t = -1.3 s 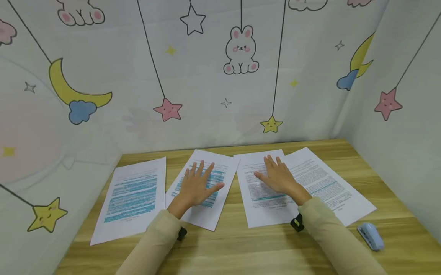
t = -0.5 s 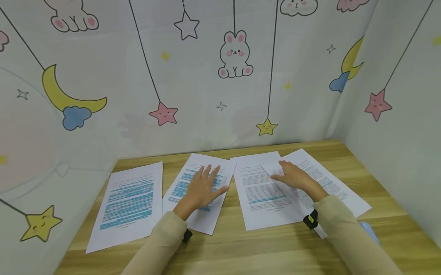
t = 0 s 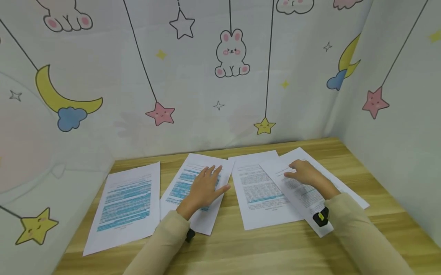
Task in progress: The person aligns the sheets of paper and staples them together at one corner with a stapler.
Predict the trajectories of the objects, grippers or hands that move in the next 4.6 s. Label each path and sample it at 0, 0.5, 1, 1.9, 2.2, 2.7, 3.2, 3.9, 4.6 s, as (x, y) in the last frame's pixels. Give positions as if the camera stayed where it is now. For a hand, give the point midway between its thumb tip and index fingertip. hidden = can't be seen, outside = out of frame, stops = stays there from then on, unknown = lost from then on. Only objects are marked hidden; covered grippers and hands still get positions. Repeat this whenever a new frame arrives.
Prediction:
left hand: (222, 175) (227, 175) (228, 174) (237, 177) (243, 181) (254, 185) (262, 186) (268, 185) (270, 184)
right hand: (282, 170) (295, 169) unknown

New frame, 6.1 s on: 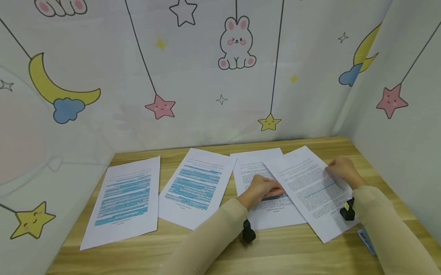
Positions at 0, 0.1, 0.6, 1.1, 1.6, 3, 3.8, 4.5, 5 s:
printed sheet with one thin blue highlighted line: (316, 189) (317, 189) (315, 190) (313, 190) (310, 189) (290, 192) (279, 199) (270, 210) (262, 219)
left hand: (276, 183) (277, 183) (277, 183) (275, 182) (271, 180) (250, 180) (239, 183) (229, 192) (220, 199)
right hand: (323, 168) (323, 168) (322, 167) (322, 168) (321, 168) (308, 172) (300, 179) (294, 190) (286, 200)

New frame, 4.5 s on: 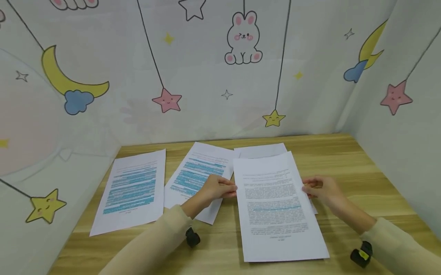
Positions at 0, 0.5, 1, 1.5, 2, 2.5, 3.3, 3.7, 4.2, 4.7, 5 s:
printed sheet with one thin blue highlighted line: (273, 204) (265, 212) (258, 219) (255, 225) (254, 226) stops
left hand: (233, 185) (224, 192) (216, 199) (214, 204) (213, 205) (212, 206) (211, 209) (210, 207) (217, 196) (227, 181) (230, 175)
right hand: (297, 185) (289, 194) (282, 201) (278, 205) (278, 207) (278, 208) (277, 209) (277, 208) (279, 204) (282, 192) (283, 184)

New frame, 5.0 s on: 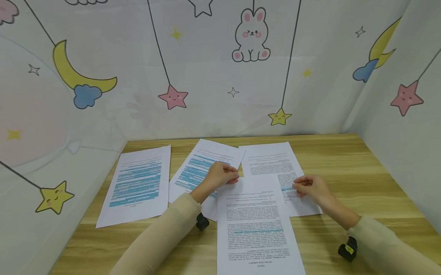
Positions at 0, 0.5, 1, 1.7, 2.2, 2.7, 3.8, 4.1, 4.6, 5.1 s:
left hand: (234, 173) (238, 167) (236, 167) (237, 166) (236, 166) (237, 166) (240, 163) stops
right hand: (288, 184) (293, 170) (293, 163) (292, 162) (292, 161) (292, 162) (299, 162) stops

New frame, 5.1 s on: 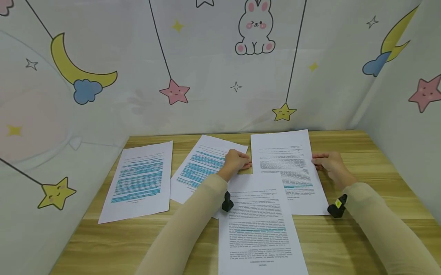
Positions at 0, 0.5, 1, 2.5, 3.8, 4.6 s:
printed sheet with a thick blue highlighted band: (285, 170) (285, 171) (285, 171) (290, 158) (296, 125) (294, 129)
left hand: (245, 159) (248, 159) (250, 159) (253, 149) (255, 123) (252, 123)
right hand: (306, 158) (306, 158) (307, 158) (313, 144) (325, 113) (323, 113)

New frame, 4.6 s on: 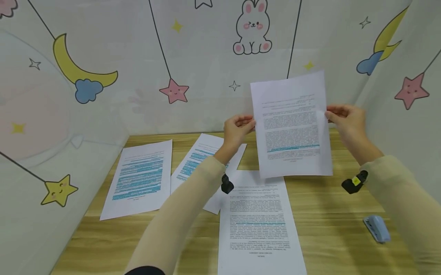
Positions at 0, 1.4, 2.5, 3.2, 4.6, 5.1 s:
printed sheet with a thick blue highlighted band: (291, 127) (276, 166) (262, 205) (258, 216) stops
left hand: (250, 121) (233, 146) (221, 183) (219, 194) (217, 199) (217, 200)
right hand: (319, 111) (303, 147) (286, 182) (282, 194) (282, 198) (282, 199)

